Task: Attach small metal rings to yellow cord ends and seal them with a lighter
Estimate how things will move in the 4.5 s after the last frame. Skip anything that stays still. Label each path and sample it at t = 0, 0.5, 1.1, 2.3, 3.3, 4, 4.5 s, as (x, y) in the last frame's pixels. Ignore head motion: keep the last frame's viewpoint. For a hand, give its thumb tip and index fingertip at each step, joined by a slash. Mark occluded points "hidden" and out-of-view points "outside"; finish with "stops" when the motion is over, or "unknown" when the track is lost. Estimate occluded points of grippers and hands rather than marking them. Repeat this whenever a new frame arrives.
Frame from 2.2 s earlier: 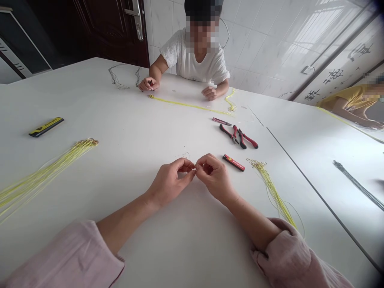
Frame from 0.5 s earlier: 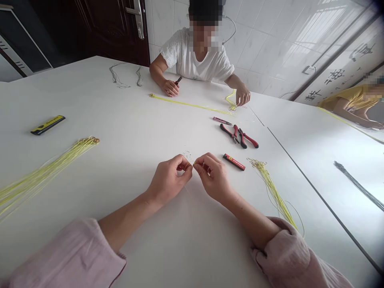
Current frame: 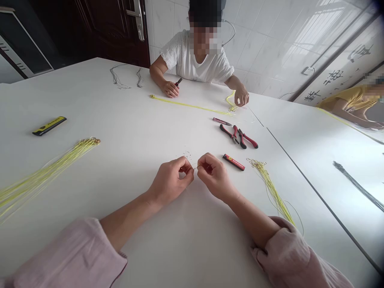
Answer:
red lighter: (234, 162) (234, 162) (234, 162) (234, 162) (208, 162) (204, 173) (203, 175)
thin yellow cord with metal ring: (196, 168) (195, 170) (191, 163) (194, 173) (188, 164) (196, 170) (198, 173)
left hand: (192, 171)/(190, 176) (192, 171)/(193, 176) (190, 165)/(188, 171) (192, 174)/(189, 178) (191, 165)/(188, 170) (197, 171)/(193, 181) (199, 175)/(199, 184)
right hand: (201, 169)/(202, 172) (201, 172)/(202, 173) (195, 164)/(193, 167) (200, 173)/(199, 175) (212, 149)/(204, 156) (204, 162)/(204, 178) (204, 165)/(201, 178)

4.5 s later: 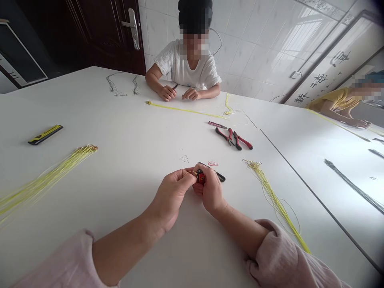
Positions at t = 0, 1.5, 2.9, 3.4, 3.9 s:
red lighter: (201, 177) (201, 178) (203, 173) (205, 167) (205, 167)
thin yellow cord with metal ring: (196, 175) (196, 174) (192, 168) stops
left hand: (197, 178)/(197, 186) (196, 177)/(195, 187) (193, 170)/(190, 180) (192, 170)/(187, 177) (190, 170)/(185, 177)
right hand: (201, 167)/(199, 180) (200, 169)/(199, 181) (204, 161)/(198, 176) (193, 166)/(198, 175) (193, 166)/(196, 175)

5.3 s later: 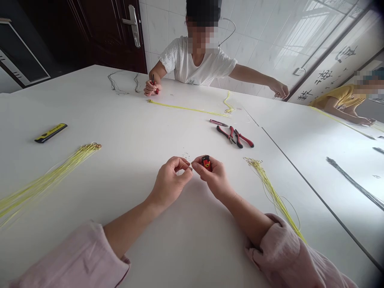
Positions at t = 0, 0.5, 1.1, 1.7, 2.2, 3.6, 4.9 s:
red lighter: (206, 164) (205, 164) (204, 166) (204, 165) (200, 168) (204, 165) (206, 163)
right hand: (194, 164)/(195, 169) (197, 164)/(199, 170) (196, 163)/(197, 172) (195, 167)/(198, 173) (198, 172)/(195, 172) (198, 167)/(202, 171) (195, 168)/(198, 170)

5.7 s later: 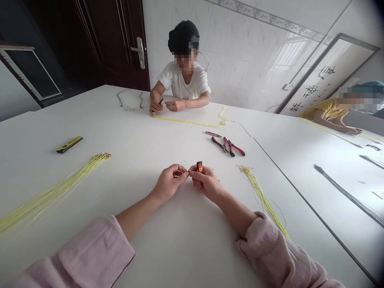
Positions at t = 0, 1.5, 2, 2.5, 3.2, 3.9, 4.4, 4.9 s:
red lighter: (200, 169) (152, 143) (119, 151) (126, 150) (113, 155) (94, 156) (105, 147) (116, 152)
thin yellow cord with metal ring: (189, 173) (142, 150) (112, 159) (117, 156) hidden hidden hidden hidden
large bundle of yellow cords with rings: (61, 190) (61, 190) (61, 190) (61, 190) outside outside outside (9, 223)
right hand: (191, 173)/(193, 174) (145, 152)/(149, 152) (116, 158)/(121, 157) (124, 155)/(121, 154) (114, 159)/(107, 157) (95, 162)/(94, 163) (102, 153)/(101, 152) (120, 156)/(111, 154)

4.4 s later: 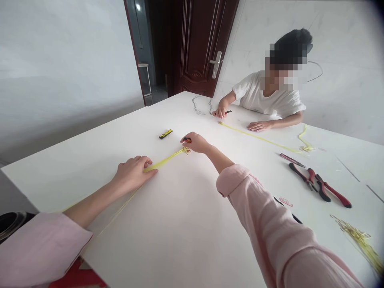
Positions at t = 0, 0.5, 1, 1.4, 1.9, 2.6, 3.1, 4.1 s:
red lighter: (187, 141) (192, 148) (194, 148) (191, 147) (195, 147) (196, 147) (312, 124) (345, 206)
large bundle of yellow cords with rings: (133, 174) (136, 174) (137, 172) (137, 171) (138, 172) (136, 172) (140, 169) (147, 165)
left hand: (157, 168)/(151, 165) (183, 155)/(179, 152) (184, 152)/(180, 152) (183, 151)/(180, 152) (183, 151)/(180, 152) (183, 150)/(180, 151) (217, 144)/(213, 138) (253, 178)/(251, 173)
right hand: (185, 145)/(183, 144) (194, 152)/(188, 148) (196, 152)/(191, 149) (192, 151)/(187, 147) (194, 150)/(191, 149) (196, 152)/(192, 150) (303, 135)/(292, 132) (341, 216)/(347, 216)

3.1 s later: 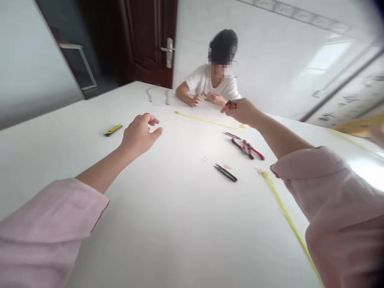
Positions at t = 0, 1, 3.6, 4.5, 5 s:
red lighter: (231, 106) (260, 161) hidden (225, 163) (227, 168)
large bundle of yellow cords with rings: (89, 175) (102, 164) stops
left hand: (162, 131)/(159, 127) (199, 155)/(199, 152) (192, 146)/(192, 146) (213, 161)/(211, 166) (214, 163)/(212, 167)
right hand: (227, 115)/(222, 114) (259, 168)/(262, 167) unknown

